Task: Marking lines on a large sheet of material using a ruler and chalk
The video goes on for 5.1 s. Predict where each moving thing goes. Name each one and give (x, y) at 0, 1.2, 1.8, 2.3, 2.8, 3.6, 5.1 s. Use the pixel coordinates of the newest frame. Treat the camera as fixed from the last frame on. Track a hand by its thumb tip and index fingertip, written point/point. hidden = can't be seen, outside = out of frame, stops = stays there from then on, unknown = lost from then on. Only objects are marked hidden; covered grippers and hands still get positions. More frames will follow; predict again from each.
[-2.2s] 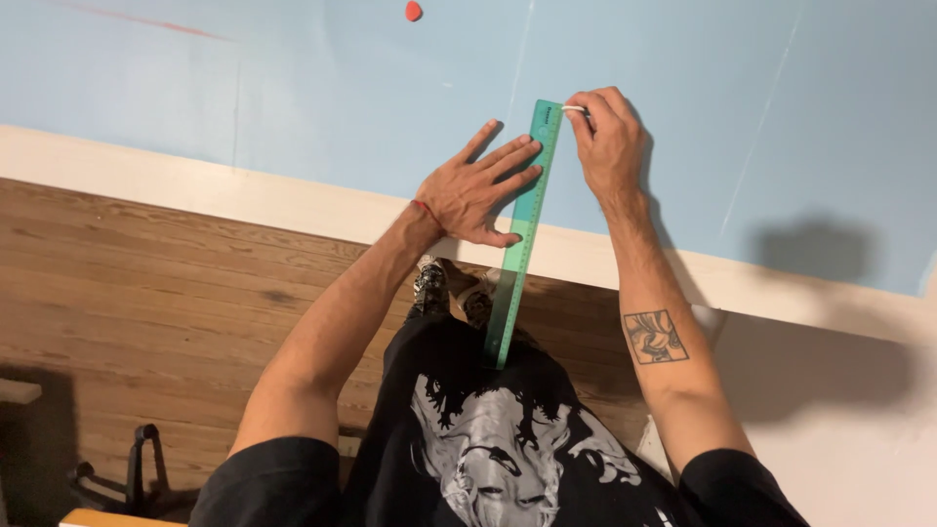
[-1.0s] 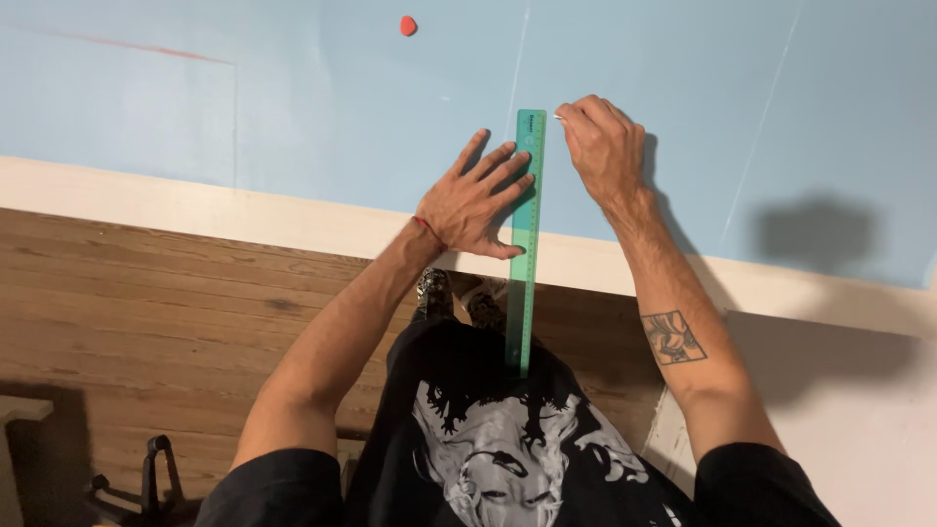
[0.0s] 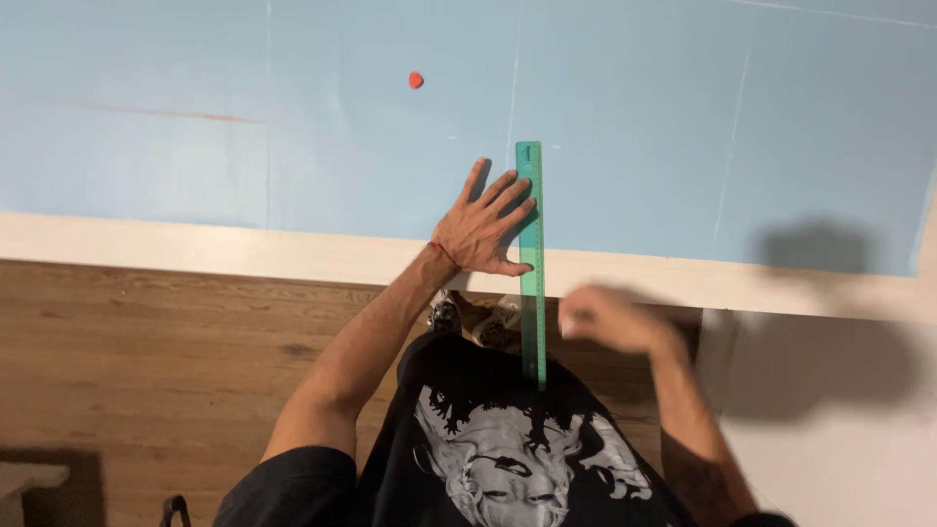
green straight ruler: (531, 265) (656, 270) (659, 264) (658, 268) (661, 269) (661, 273) (659, 283)
white tailor's chalk: (567, 324) (758, 380) (773, 338) (836, 241) (783, 170) (774, 163) hidden
left hand: (535, 268)/(533, 201) (663, 279)/(670, 213) (663, 275)/(674, 213) (661, 275)/(673, 213) (664, 281)/(672, 214) (667, 286)/(662, 221) (662, 286)/(662, 226)
right hand: (562, 332)/(557, 317) (668, 368)/(663, 362) (692, 341)/(689, 340) (726, 238)/(725, 228) (688, 155)/(691, 154) (690, 153)/(690, 158) (724, 260)/(715, 261)

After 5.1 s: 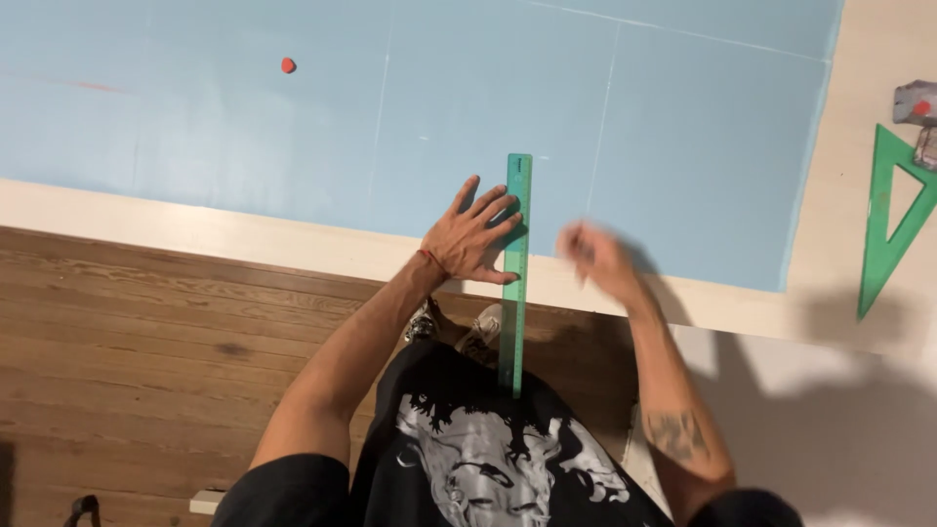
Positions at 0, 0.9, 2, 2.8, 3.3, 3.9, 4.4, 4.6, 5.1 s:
green straight ruler: (515, 274) (452, 282) (212, 126) (233, 120) stops
white tailor's chalk: hidden (536, 329) outside stops
left hand: (518, 277)/(520, 218) (454, 302)/(462, 270) (209, 174)/(202, 136) (204, 176)/(193, 126) (207, 181)/(191, 120) stops
right hand: (564, 250)/(565, 254) (531, 339)/(529, 337) (278, 57)/(268, 21) (344, 145)/(360, 149) (350, 176)/(354, 182) (356, 174)/(360, 181) stops

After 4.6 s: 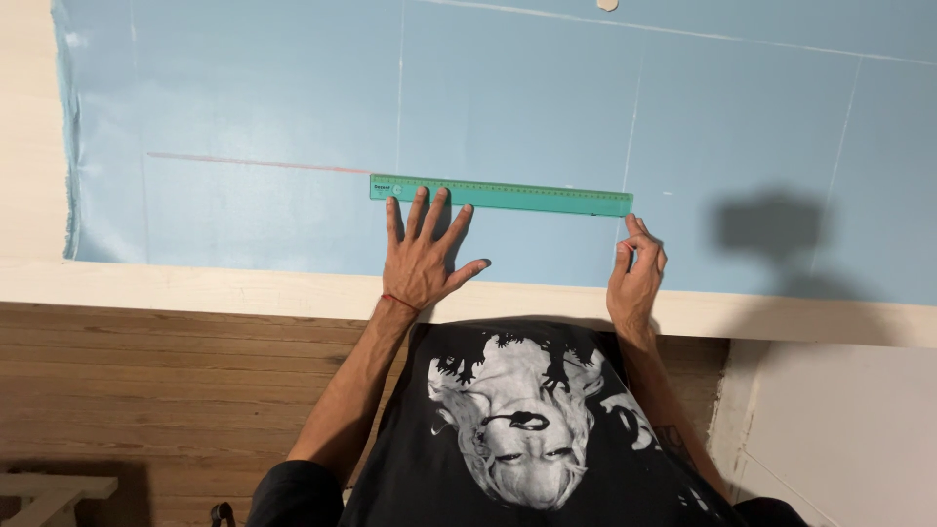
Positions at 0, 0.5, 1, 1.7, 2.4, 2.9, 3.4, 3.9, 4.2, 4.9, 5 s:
right hand: (622, 243)/(624, 248) (624, 241)/(626, 248) (445, 175)/(447, 167) (379, 172)/(383, 175) (586, 187)/(582, 194) (624, 188)/(627, 194) (593, 179)/(586, 174) (388, 176)/(390, 177) (390, 176)/(397, 178) (636, 190)/(632, 195) (635, 187)/(634, 193)

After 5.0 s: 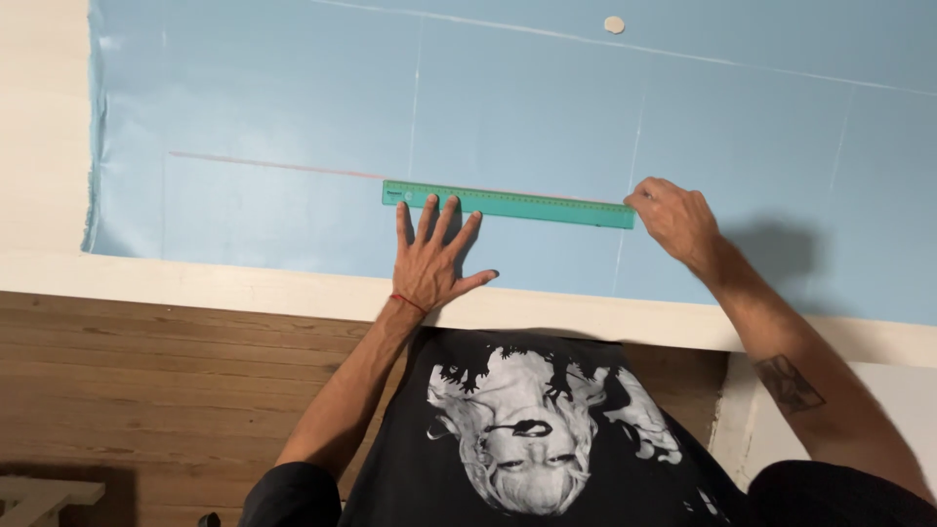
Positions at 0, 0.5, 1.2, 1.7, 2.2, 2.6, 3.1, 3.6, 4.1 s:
green straight ruler: (508, 205) (536, 257) (562, 257) (759, 246) (735, 234) stops
red tailor's chalk: hidden (674, 273) (808, 310) (867, 276) (847, 254) (846, 257) (846, 261) stops
left hand: (499, 275)/(481, 213) (517, 307)/(506, 264) (528, 272)/(532, 257) (721, 257)/(737, 243) (706, 262)/(710, 236) (719, 274)/(711, 235) stops
right hand: (641, 205)/(639, 210) (680, 274)/(676, 271) (822, 307)/(811, 301) (874, 276)/(874, 274) (859, 258)/(856, 257) (847, 266)/(848, 261) stops

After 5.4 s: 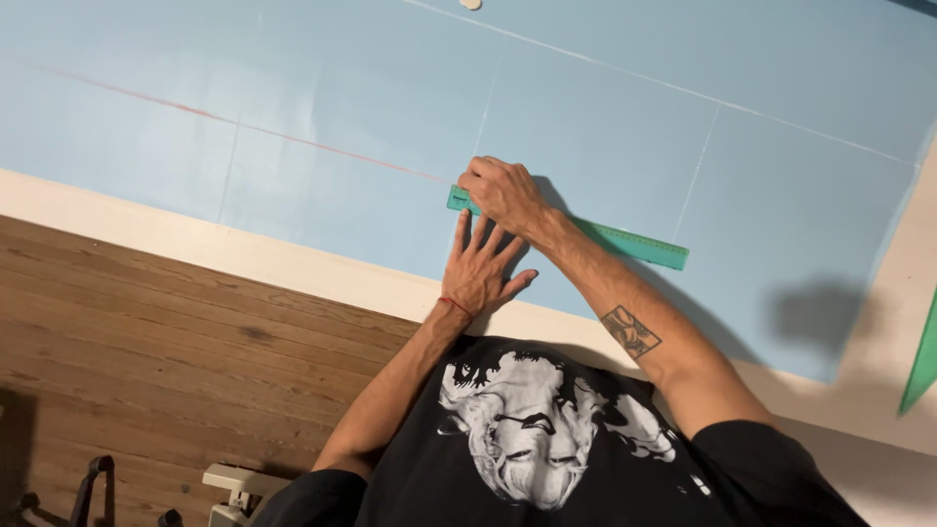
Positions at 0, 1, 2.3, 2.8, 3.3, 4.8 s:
green straight ruler: (568, 230) (570, 226) (563, 227) (568, 229) (566, 260) (552, 308)
red tailor's chalk: hidden (697, 220) hidden hidden (719, 275) hidden
left hand: (540, 271)/(532, 231) (541, 272)/(537, 224) (539, 272)/(534, 225) (541, 274)/(536, 226) (526, 284)/(534, 263) (533, 306)/(535, 304)
right hand: (470, 185)/(469, 189) (692, 224)/(698, 207) (589, 223)/(590, 228) (681, 247)/(680, 251) (724, 264)/(729, 258) (652, 327)/(636, 333)

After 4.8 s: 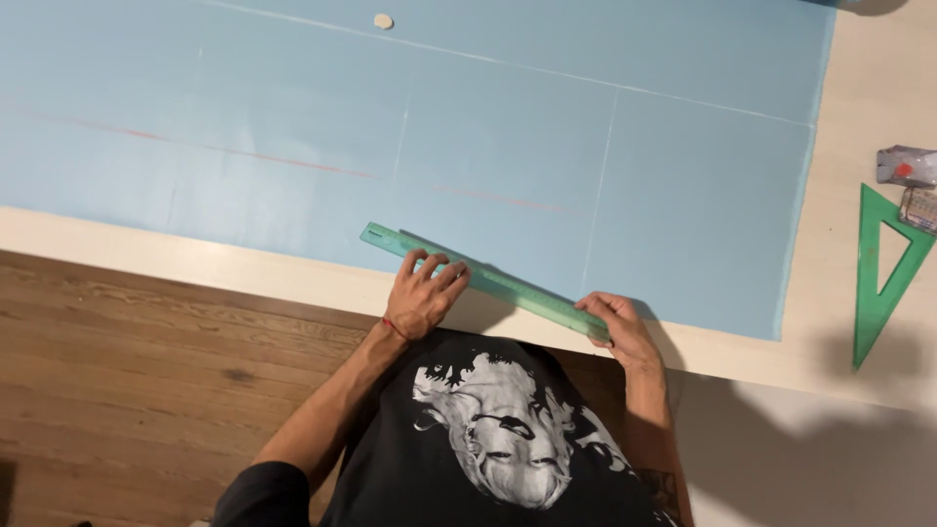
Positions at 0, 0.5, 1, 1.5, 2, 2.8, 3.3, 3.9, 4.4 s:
green straight ruler: (485, 281) (541, 200) (683, 306) (629, 297) (627, 286) (637, 286) (623, 311) (618, 321) (613, 326)
white tailor's chalk: (382, 21) (382, 21) (385, 17) (398, 34) (511, 148) (709, 347) (626, 398) (611, 403) (606, 409)
left hand: (461, 276)/(465, 276) (377, 129)/(374, 109) (393, 27)/(406, 16) (392, 36)/(402, 24) (633, 285)/(644, 260) (691, 320)/(701, 284) (618, 326)/(626, 265) (616, 325)/(620, 264) (610, 331)/(618, 270)
right hand: (589, 296)/(577, 306) (575, 295)/(571, 297) (629, 398)/(621, 415) (605, 390)/(600, 406) (756, 344)/(749, 336) (705, 343)/(698, 333) (618, 395)/(611, 391) (600, 400)/(593, 398) (596, 407)/(591, 406)

